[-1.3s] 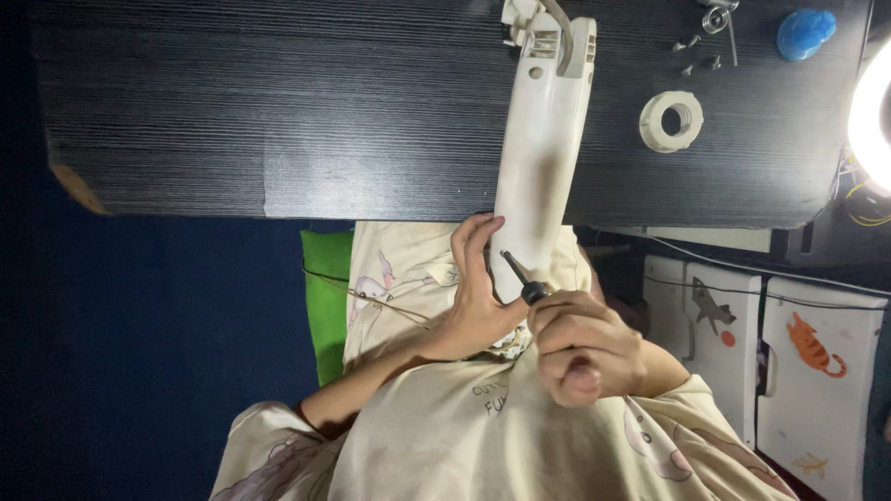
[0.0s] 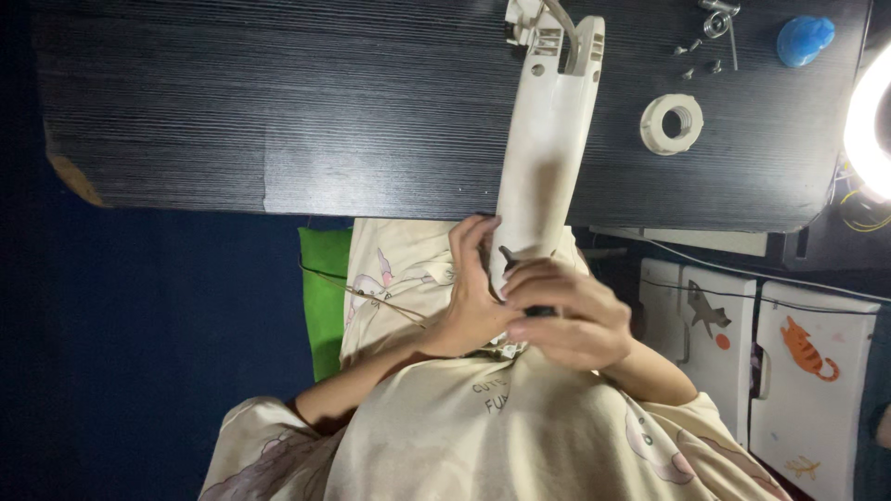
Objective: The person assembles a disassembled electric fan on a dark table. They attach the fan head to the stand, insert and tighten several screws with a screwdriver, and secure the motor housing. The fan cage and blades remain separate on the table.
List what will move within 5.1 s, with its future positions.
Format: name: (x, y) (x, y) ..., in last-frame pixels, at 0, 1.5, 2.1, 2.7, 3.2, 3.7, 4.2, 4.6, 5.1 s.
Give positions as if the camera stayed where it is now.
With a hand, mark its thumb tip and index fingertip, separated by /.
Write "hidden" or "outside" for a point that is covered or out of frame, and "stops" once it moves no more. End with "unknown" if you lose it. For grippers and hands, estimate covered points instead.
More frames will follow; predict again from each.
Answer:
black-handled screwdriver: (532, 289) (546, 275) (550, 282) (545, 282) (544, 282) (541, 279) stops
left hand: (540, 285)/(488, 220) (535, 292)/(521, 241) stops
right hand: (502, 325)/(503, 323) (558, 304)/(557, 308) (555, 346)/(583, 309) (529, 334)/(558, 323) (535, 325)/(575, 305) (534, 321)/(561, 302) (541, 309)/(556, 304) (541, 314)/(540, 314) (549, 302)/(549, 304)

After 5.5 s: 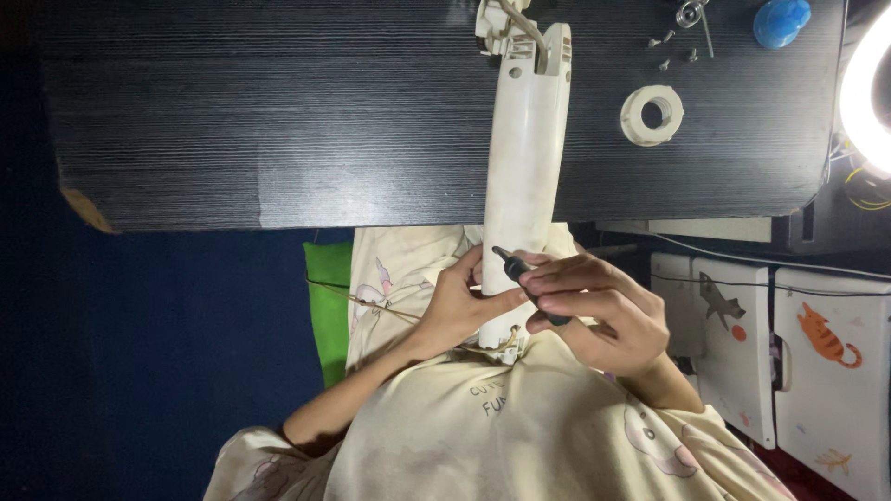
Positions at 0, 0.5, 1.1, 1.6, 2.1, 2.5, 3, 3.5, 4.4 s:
white fan stand column: (522, 189) (521, 190) (522, 189) (522, 190) (523, 190) (493, 187) (346, 165) (318, 102) (281, 102)
black-handled screwdriver: (528, 281) (521, 281) (522, 284) (525, 287) (525, 287) (672, 182) (581, 28) (578, 40) (555, 130)
metal torsion spring: (689, 15) (689, 15) (689, 15) (689, 15) (689, 15) (689, 15) (689, 15) (689, 15) outside
left hand: (523, 295)/(514, 255) (519, 296)/(514, 248) (522, 294)/(514, 251) (526, 294)/(518, 253) (520, 294)/(513, 252) (472, 276)/(469, 236) (307, 264)/(275, 197) (265, 173)/(241, 105) (535, 162)/(573, 116)
right hand: (535, 306)/(549, 295) (530, 327)/(530, 322) (550, 299)/(543, 295) (523, 312)/(553, 299) (512, 315)/(526, 292) (689, 167)/(729, 132) (571, 29)/(594, 6) (564, 42)/outside outside

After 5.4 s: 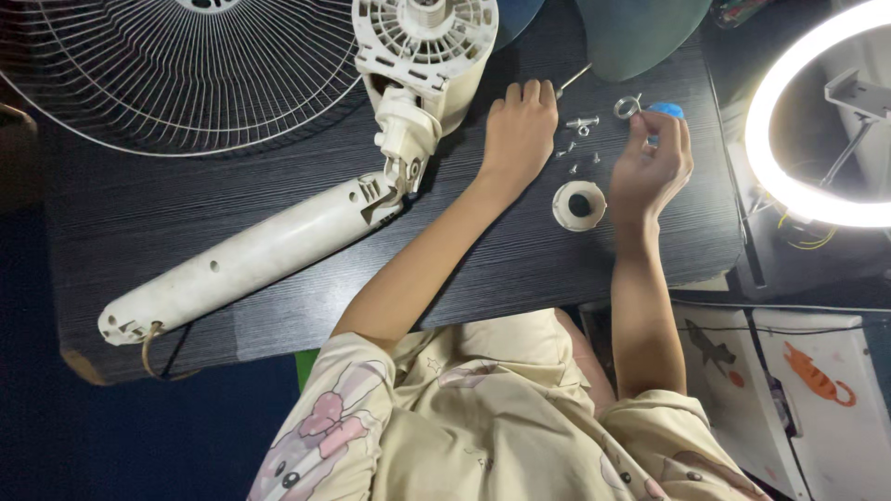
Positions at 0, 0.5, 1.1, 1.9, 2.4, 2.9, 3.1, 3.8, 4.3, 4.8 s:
white fan stand column: (251, 259) (251, 259) (253, 259) (225, 273) (225, 274) (222, 274) (223, 278) (234, 276) stops
black-handled screwdriver: (555, 95) (545, 138) stops
white fan motor head: (423, 58) (423, 58) (423, 58) (423, 58) (423, 58) (423, 58) (423, 58) (423, 58) (423, 58) (426, 110)
metal torsion spring: (628, 107) (601, 120) (527, 164) (406, 199) (407, 199) (404, 208) (401, 213) (402, 208) (404, 205) (399, 194)
left hand: (540, 110)/(541, 101) (500, 190)/(497, 163) (417, 180)/(403, 166) (392, 200)/(387, 176) (393, 206)/(383, 176) (398, 195)/(387, 184) (401, 193)/(390, 184) (408, 190)/(395, 190) (359, 274)/(317, 194) (354, 274)/(337, 214)
right hand: (640, 115)/(637, 118) (613, 122)/(617, 117) (542, 166)/(543, 160) (419, 208)/(418, 194) (407, 213)/(416, 193) (406, 207)/(399, 204) (398, 217)/(389, 205) (405, 219)/(404, 199) (429, 225)/(427, 180) (407, 212)/(403, 148)

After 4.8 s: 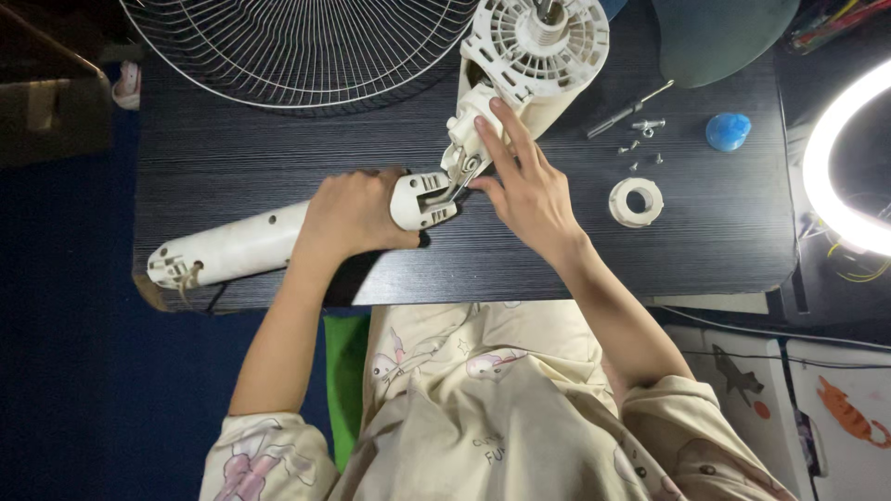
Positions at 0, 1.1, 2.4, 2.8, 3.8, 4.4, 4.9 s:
white fan stand column: (295, 234) (327, 269) (274, 235) (285, 230) (299, 191) (294, 201) (291, 246)
white fan motor head: (532, 67) (537, 66) (523, 84) (523, 82) (520, 80) stops
metal torsion spring: (468, 166) (460, 152) (440, 145) (440, 139) hidden (446, 142) (444, 141)
left hand: (413, 239)/(402, 182) (433, 230)/(383, 172) (387, 208)/(355, 155) (397, 201)/(364, 150) (423, 181)/(394, 117) (403, 190)/(369, 128) (373, 206)/(354, 180)
right hand: (471, 185)/(480, 119) (459, 168)/(472, 108) (539, 12)/(526, 21) (532, 10)/(524, 13) (531, 21)/(531, 21) (541, 9)/(527, 18) (546, 6)/(529, 11)

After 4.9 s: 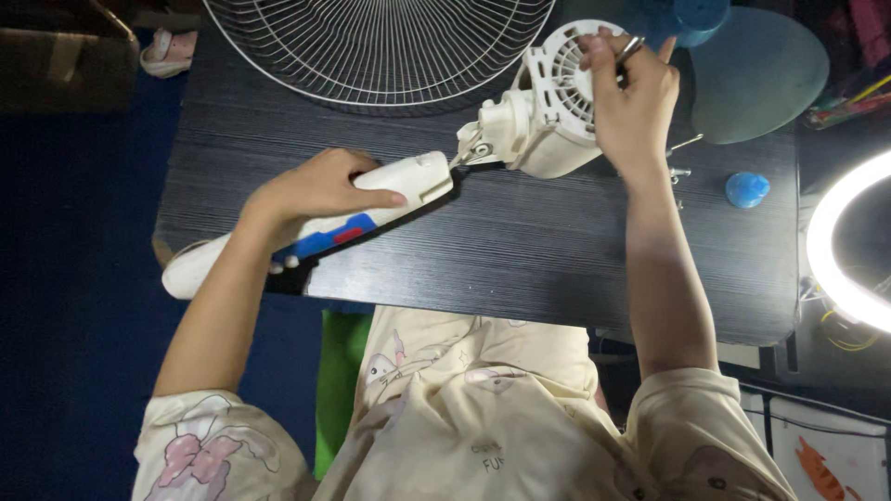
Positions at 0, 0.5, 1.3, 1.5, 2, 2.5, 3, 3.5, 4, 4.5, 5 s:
white fan stand column: (313, 227) (300, 217) (317, 194) (327, 188) (338, 180) (349, 176) (355, 189) (379, 205) (403, 285) (418, 297) (421, 298)
white fan motor head: (564, 109) (565, 109) (566, 113) (566, 113) (563, 112) (564, 110) (553, 98) (547, 92) (528, 108) (534, 98) (535, 99)
left hand: (401, 201)/(384, 174) (397, 184)/(370, 132) (408, 193)/(395, 142) (421, 191)/(413, 136) (434, 198)/(427, 124) (444, 192)/(455, 112) (445, 191)/(464, 110) (448, 196)/(457, 115) (479, 244)/(449, 167) (489, 251)/(457, 173) (489, 247)/(458, 172)
right hand: (602, 43)/(584, 45) (601, 42)/(585, 44) (595, 46)/(583, 56) (595, 50)/(582, 54) (591, 49)/(578, 55) (590, 47)/(577, 48) (578, 0)/(570, 31) outside/(547, 2) (481, 14)/(505, 35) (576, 17)/(573, 7) (719, 175)/(723, 168)

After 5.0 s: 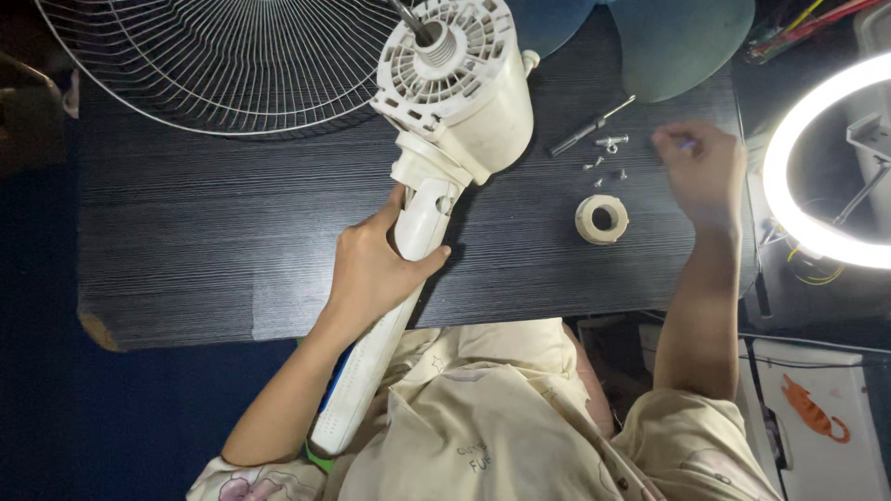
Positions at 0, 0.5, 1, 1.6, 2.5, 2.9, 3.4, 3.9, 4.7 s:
white fan stand column: (384, 317) (391, 320) (393, 320) (397, 321) (411, 321) (416, 318) (416, 313) (415, 318) (412, 322)
white fan motor head: (459, 95) (456, 95) (454, 95) (456, 94) (455, 94) (452, 93) (453, 87) (449, 92) (441, 86)
long silver bolt: (611, 141) (613, 141) (681, 160) (692, 193) (512, 223) stops
small silver hex nut: (611, 149) (611, 149) (611, 149) (611, 149) (611, 149) (611, 149) (603, 145) (541, 152) (381, 168)
left hand: (443, 252)/(398, 182) (447, 254)/(400, 185) (447, 257)/(398, 187) (451, 255)/(401, 186) (463, 254)/(410, 191) (465, 253)/(409, 189) (470, 250)/(412, 190) (468, 252)/(410, 193) (439, 221)/(381, 180)
right hand: (658, 136)/(661, 128) (627, 148)/(625, 133) (672, 166)/(666, 148) (714, 211)/(694, 186) (526, 243)/(520, 234) (575, 204)/(570, 199) (609, 151)/(606, 137) (516, 148)/(487, 139) (405, 161)/(377, 158)

